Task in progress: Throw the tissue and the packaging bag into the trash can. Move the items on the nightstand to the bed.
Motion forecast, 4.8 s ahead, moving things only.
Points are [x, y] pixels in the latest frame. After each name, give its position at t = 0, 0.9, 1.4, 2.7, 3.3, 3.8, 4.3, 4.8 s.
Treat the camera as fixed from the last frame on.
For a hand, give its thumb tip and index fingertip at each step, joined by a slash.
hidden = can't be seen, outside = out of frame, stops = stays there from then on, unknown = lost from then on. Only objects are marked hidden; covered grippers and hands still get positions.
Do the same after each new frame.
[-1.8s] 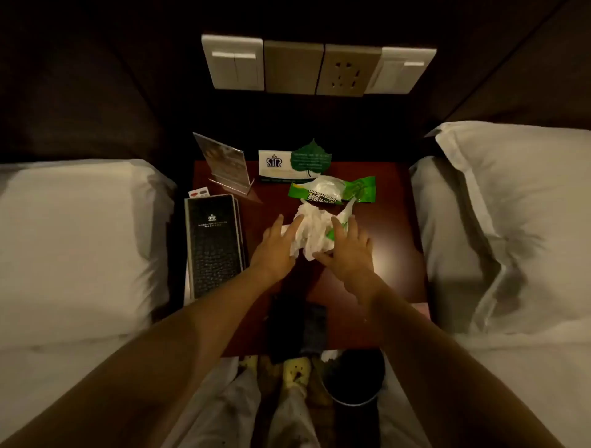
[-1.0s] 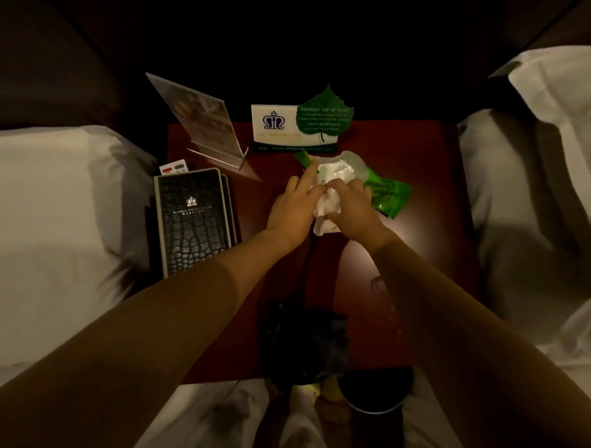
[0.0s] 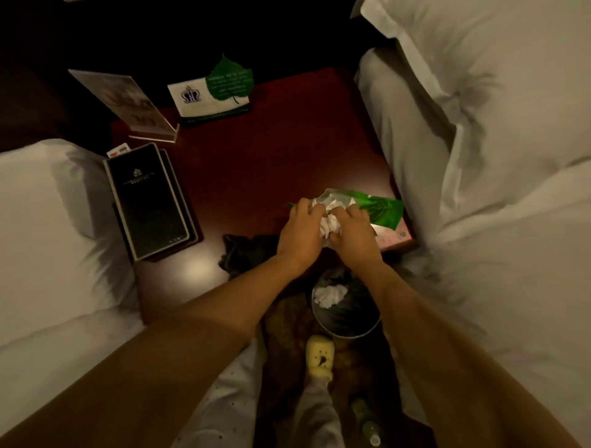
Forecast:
crumpled white tissue and green packaging bag: [340, 211] [352, 286] [342, 290] hidden hidden hidden hidden hidden
acrylic sign stand with 39 advertisement: [129, 107] [129, 107] [129, 107] [129, 107] [126, 104] [1, 169] outside outside
left hand: [317, 230]/[321, 213] [346, 310]/[340, 288] [339, 300]/[329, 279] [132, 128]/[80, 106] [94, 101]/[99, 106] outside outside outside
right hand: [335, 231]/[331, 216] [347, 307]/[346, 289] [342, 301]/[343, 276] [189, 125]/[201, 96] [144, 101]/[158, 111] [9, 150]/[4, 143] outside [3, 238]/outside

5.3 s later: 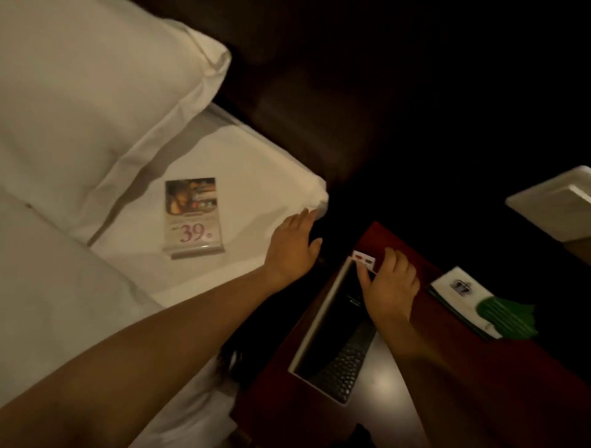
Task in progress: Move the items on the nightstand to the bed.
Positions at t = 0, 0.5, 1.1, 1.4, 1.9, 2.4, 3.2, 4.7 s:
white tent card with green leaf: [482, 306] [482, 306] [461, 302] [407, 257] [187, 255] [76, 287] stops
black leather folder: [337, 331] [337, 331] [337, 331] [337, 331] [337, 331] [337, 331] [337, 331] [254, 325]
left hand: [319, 238]/[315, 208] [442, 285]/[438, 255] [432, 294]/[438, 265] [375, 266]/[365, 230] [149, 276]/[123, 256] [33, 307]/outside [230, 272]/[225, 238] [250, 323]/[230, 306]
right hand: [361, 263]/[391, 250] [497, 327]/[513, 340] [493, 326]/[508, 323] [445, 275]/[465, 264] [218, 246]/[231, 232] [108, 269]/[115, 269] [273, 268]/[299, 247] [267, 311]/[280, 299]

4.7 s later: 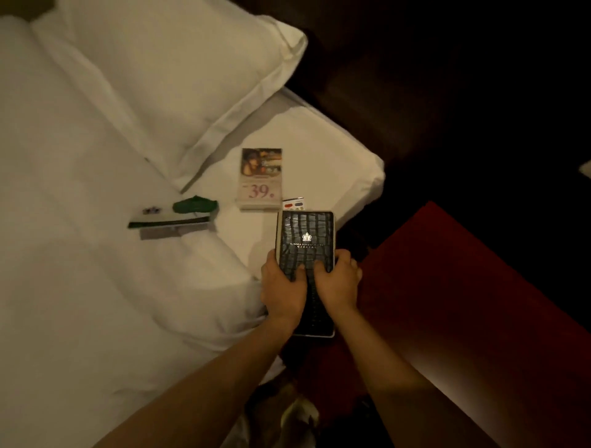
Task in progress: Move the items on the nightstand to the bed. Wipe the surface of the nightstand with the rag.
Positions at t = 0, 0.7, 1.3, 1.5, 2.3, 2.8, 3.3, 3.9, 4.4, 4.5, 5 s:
black leather folder: [306, 268] [132, 301] [134, 301] [134, 301] hidden hidden hidden hidden hidden hidden hidden
dark rag: [388, 431] [388, 431] [388, 431] [388, 431] outside outside [554, 371] outside outside outside outside
left hand: [303, 264]/[288, 249] [125, 301]/[102, 296] [165, 283]/[164, 252] [232, 303]/[238, 271] [465, 379]/[482, 353] [461, 374]/[479, 350] [461, 374]/[478, 350] [468, 378]/[485, 352] [465, 376]/[480, 350] [466, 377]/[481, 351] [467, 380]/[482, 352]
right hand: [319, 259]/[331, 254] [143, 287]/[158, 282] [207, 276]/[236, 267] [267, 306]/[297, 299] [407, 444]/[436, 426] outside/[557, 437] [551, 338]/[559, 333] outside outside outside outside

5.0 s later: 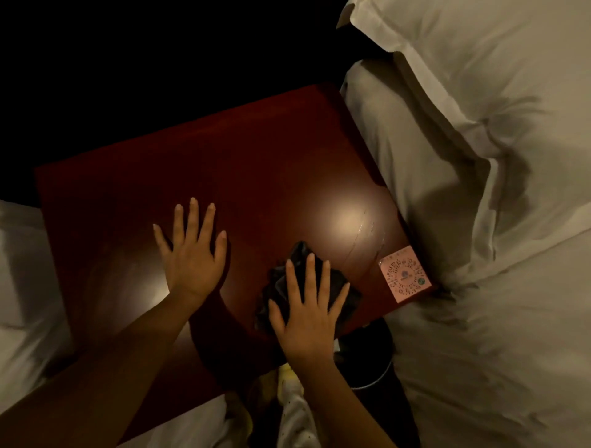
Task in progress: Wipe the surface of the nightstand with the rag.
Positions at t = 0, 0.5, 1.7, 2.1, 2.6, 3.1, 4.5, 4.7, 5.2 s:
dark rag: [307, 291] [342, 242] [344, 256] [281, 302] [226, 271] [152, 159] [129, 243] [74, 207] [73, 279]
left hand: [222, 233]/[208, 205] [220, 231]/[208, 204] [221, 233]/[208, 206] [220, 234]/[206, 204] [160, 281]/[137, 255] [162, 281]/[140, 255] [156, 342]/[128, 316] [158, 341]/[131, 315] [152, 342]/[116, 322]
right hand: [273, 299]/[293, 261] [309, 250]/[329, 224] [311, 258]/[333, 235] [255, 301]/[284, 275] [205, 289]/[225, 255] [154, 176]/[157, 143] [140, 260]/[145, 225] [95, 220]/[95, 187] [97, 290]/[92, 251]

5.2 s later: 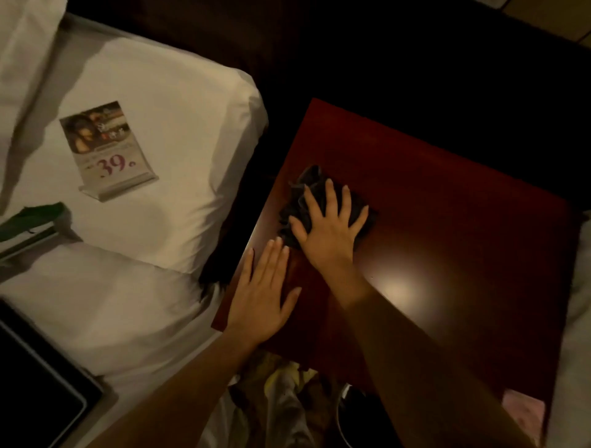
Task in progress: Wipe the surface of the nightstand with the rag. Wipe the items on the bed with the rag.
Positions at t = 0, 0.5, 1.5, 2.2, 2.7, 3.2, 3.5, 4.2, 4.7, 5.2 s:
white tent card with green leaf: [23, 236] [23, 236] [23, 236] [23, 236] [23, 236] [23, 236] [23, 236] [23, 236] [2, 212] outside
black leather folder: [32, 388] [32, 388] [35, 363] outside outside hidden outside outside stops
dark rag: [323, 211] [236, 338] outside outside hidden hidden outside outside outside outside
left hand: [295, 284]/[280, 247] [194, 335]/[188, 298] outside outside unknown
right hand: [292, 217]/[307, 187] [206, 399]/[216, 357] outside outside unknown

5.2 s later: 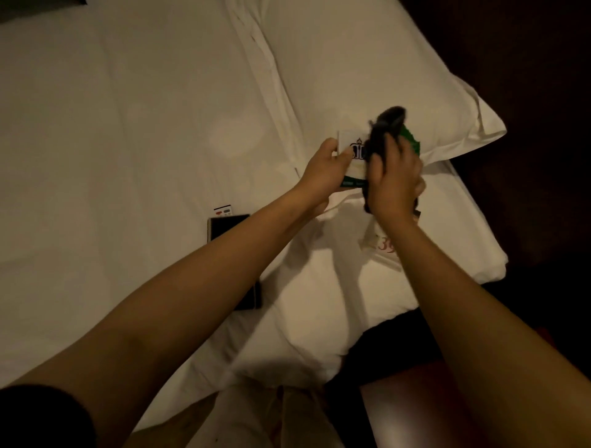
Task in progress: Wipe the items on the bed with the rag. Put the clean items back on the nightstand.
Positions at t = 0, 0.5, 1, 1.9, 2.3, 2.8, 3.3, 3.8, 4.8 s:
acrylic sign stand with 39 advertisement: [388, 238] [388, 238] [388, 238] [395, 234] [410, 230] [387, 228] [400, 262] [515, 320] outside
white tent card with green leaf: [371, 162] [349, 180] [308, 247] [289, 251] [289, 251] [289, 251] [289, 251] [289, 251] hidden
dark rag: [386, 152] [353, 169] [388, 250] [435, 283] [413, 252] [416, 227] [433, 246] [501, 388] outside
left hand: [349, 149]/[353, 151] [316, 169]/[323, 169] [284, 231]/[283, 232] [380, 240]/[376, 241] [386, 245]/[400, 238] [370, 239]/[384, 236] [376, 271]/[388, 270] [484, 347]/[503, 354] outside
right hand: [375, 155]/[386, 133] [340, 183]/[346, 151] [391, 248]/[389, 228] [446, 271]/[451, 263] [393, 247]/[402, 223] [389, 223]/[397, 192] [422, 232]/[422, 208] [550, 400]/[553, 383] outside

